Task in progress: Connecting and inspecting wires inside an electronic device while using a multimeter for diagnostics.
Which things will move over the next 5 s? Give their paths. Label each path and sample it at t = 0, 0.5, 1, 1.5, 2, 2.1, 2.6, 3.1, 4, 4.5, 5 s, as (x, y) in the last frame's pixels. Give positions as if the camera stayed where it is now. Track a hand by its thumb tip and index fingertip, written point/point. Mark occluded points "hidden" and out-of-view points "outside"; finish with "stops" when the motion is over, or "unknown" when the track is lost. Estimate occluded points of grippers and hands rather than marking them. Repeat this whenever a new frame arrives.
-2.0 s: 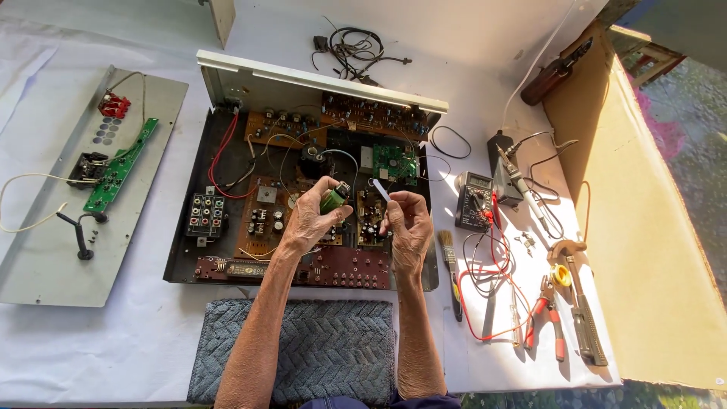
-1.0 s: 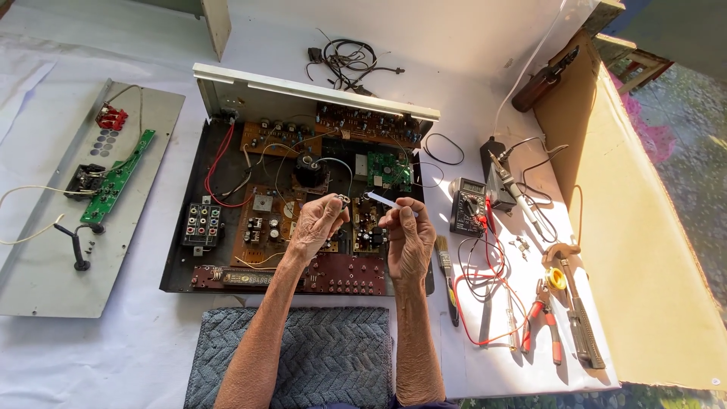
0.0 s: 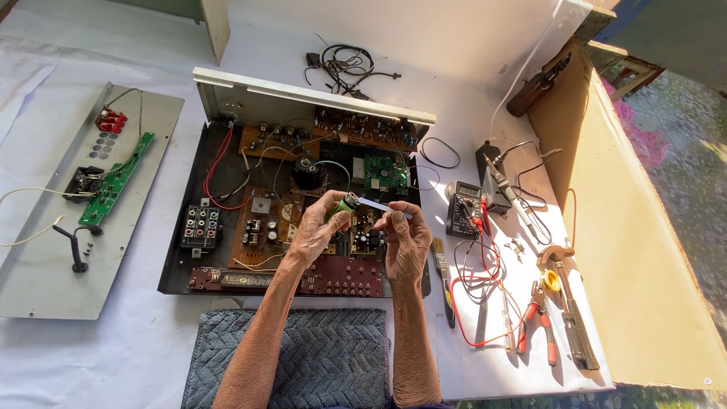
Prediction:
green lighter: (342, 207) (334, 208) (331, 214) (332, 214) (334, 216) (334, 216) (332, 215) (334, 216) (333, 216) (331, 217) (333, 228)
white glue stick: (375, 204) (376, 203) (372, 203) (376, 204) (364, 208) (362, 207) (361, 208) (361, 209) (359, 209) (357, 210) (362, 206)
left hand: (349, 210)/(354, 202) (350, 205)/(346, 215) (346, 211)/(336, 224) (347, 207)/(339, 228) (346, 216)/(337, 225) (346, 216)/(337, 227) (345, 215)/(334, 225) (342, 214)/(336, 225) (340, 212)/(330, 223) (335, 212)/(328, 225) (348, 233)/(338, 230)
right hand: (396, 214)/(393, 207) (402, 212)/(394, 205) (398, 212)/(390, 205) (401, 213)/(393, 206) (388, 212)/(380, 208) (385, 213)/(378, 208) (384, 212)/(376, 207) (382, 211)/(375, 206) (379, 213)/(373, 209) (377, 214)/(371, 210) (383, 211)/(375, 208)

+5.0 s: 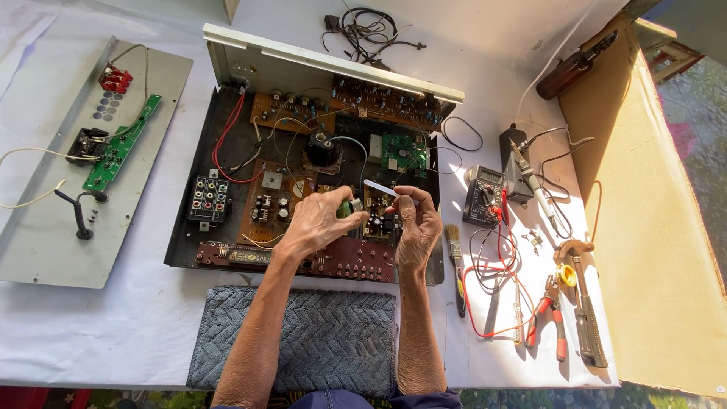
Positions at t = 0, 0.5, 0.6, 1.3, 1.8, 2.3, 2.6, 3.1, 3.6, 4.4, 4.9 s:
green lighter: (348, 208) (370, 295) (353, 308) (333, 284) stops
white glue stick: (382, 189) (395, 186) (391, 187) (357, 191) (345, 170) (351, 168) (352, 167) (337, 174) (350, 167) (343, 170) (334, 174)
left hand: (364, 215)/(353, 211) (373, 303)/(366, 292) (361, 312)/(354, 298) (282, 162)/(278, 161) (308, 200)/(306, 193) (310, 206)/(306, 201) (299, 200)/(297, 196) (290, 198)/(289, 194) (299, 194)/(299, 187) (287, 181)/(284, 184) (279, 178)/(275, 181)
right hand: (404, 195)/(396, 191) (418, 196)/(411, 190) (413, 194)/(406, 190) (371, 193)/(370, 186) (354, 165)/(352, 165) (363, 163)/(360, 163) (365, 163)/(362, 162) (347, 166)/(345, 168) (368, 158)/(363, 161) (358, 162)/(354, 165) (348, 164)/(344, 167)

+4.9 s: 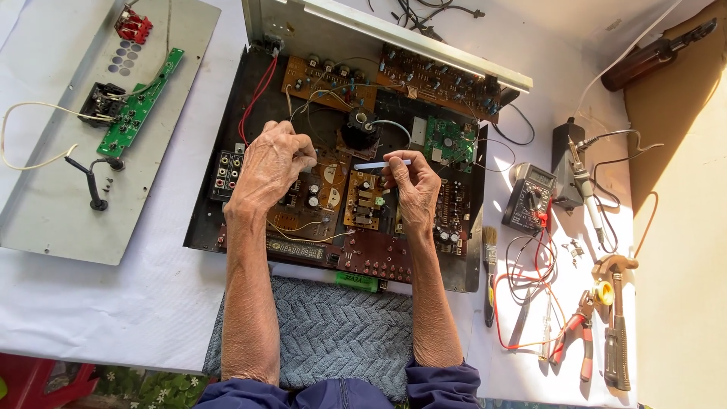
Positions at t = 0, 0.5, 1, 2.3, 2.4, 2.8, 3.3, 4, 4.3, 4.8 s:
white glue stick: (376, 165) (384, 162) (383, 164) (367, 172) stops
left hand: (312, 162)/(308, 165) (325, 163)/(321, 167) (329, 172)/(323, 175) (325, 180)/(324, 180) (324, 180)/(325, 180) (322, 179)/(325, 179) (323, 178)/(324, 176) stops
right hand: (393, 156)/(388, 158) (403, 154)/(397, 156) (399, 154)/(394, 156) (373, 161)/(372, 167) (371, 163)/(372, 168) (369, 162)/(370, 167) (366, 163)/(371, 170) (367, 164)/(370, 169) (369, 164)/(369, 168) (371, 163)/(363, 157)

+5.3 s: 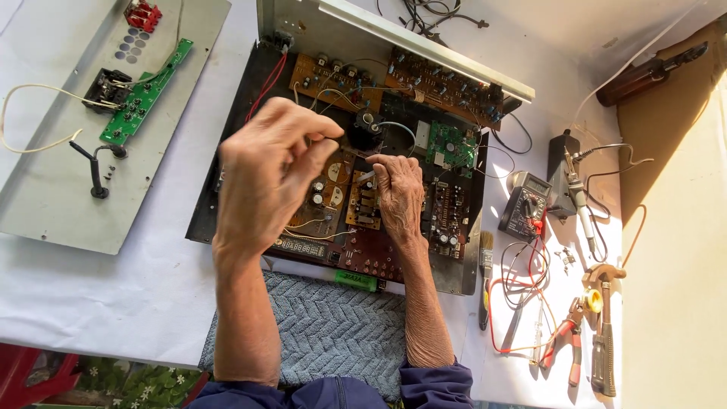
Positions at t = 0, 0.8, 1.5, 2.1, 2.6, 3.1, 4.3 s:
left hand: (336, 137)/(338, 130) (395, 358)/(421, 369) (348, 176)/(350, 176) (343, 185)/(344, 177) (339, 186)/(342, 184) stops
right hand: (376, 167)/(370, 161) (375, 165)/(366, 162) (379, 160)/(366, 153) (368, 163)/(381, 164) (370, 162)/(383, 165) (376, 162)/(382, 159) (379, 161)/(385, 157)

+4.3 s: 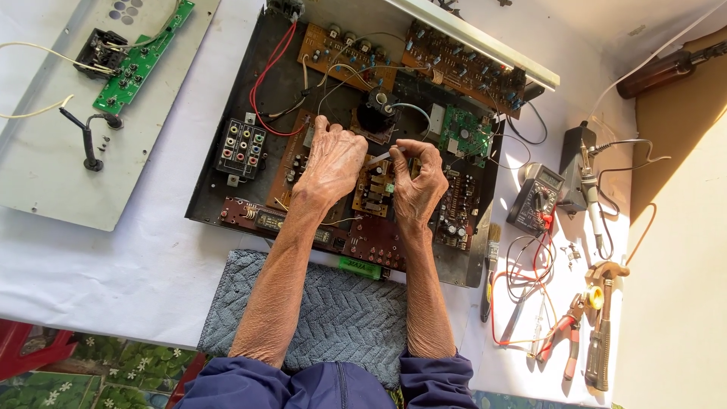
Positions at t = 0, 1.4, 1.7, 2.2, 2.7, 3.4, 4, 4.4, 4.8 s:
left hand: (346, 168)/(350, 169) (346, 167)/(361, 161) (345, 167)/(363, 162) (347, 166)/(363, 161) (347, 168)/(362, 162) (346, 167)/(362, 163) (350, 169)/(363, 163) (352, 167)/(364, 160) (353, 165)/(365, 157)

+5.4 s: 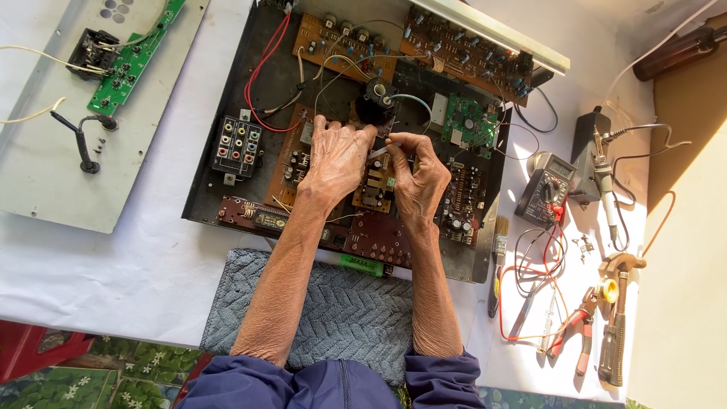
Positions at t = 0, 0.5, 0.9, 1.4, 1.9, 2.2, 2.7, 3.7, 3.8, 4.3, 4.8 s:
left hand: (355, 161)/(365, 153) (356, 159)/(365, 153) (355, 159)/(366, 153) (355, 161)/(366, 154) (355, 160)/(365, 154) (355, 161)/(364, 154) (352, 161)/(362, 156) (354, 162)/(357, 162) (354, 162)/(356, 162) (358, 165)/(353, 163) (355, 162)/(355, 157)
right hand: (388, 143)/(391, 137) (387, 144)/(387, 137) (387, 144)/(386, 138) (387, 145)/(385, 140) (386, 146)/(385, 141) (387, 145)/(387, 141) (390, 144)/(390, 141) (380, 144)/(394, 150) (381, 144)/(396, 151) (385, 142)/(401, 155) (388, 140)/(393, 143)

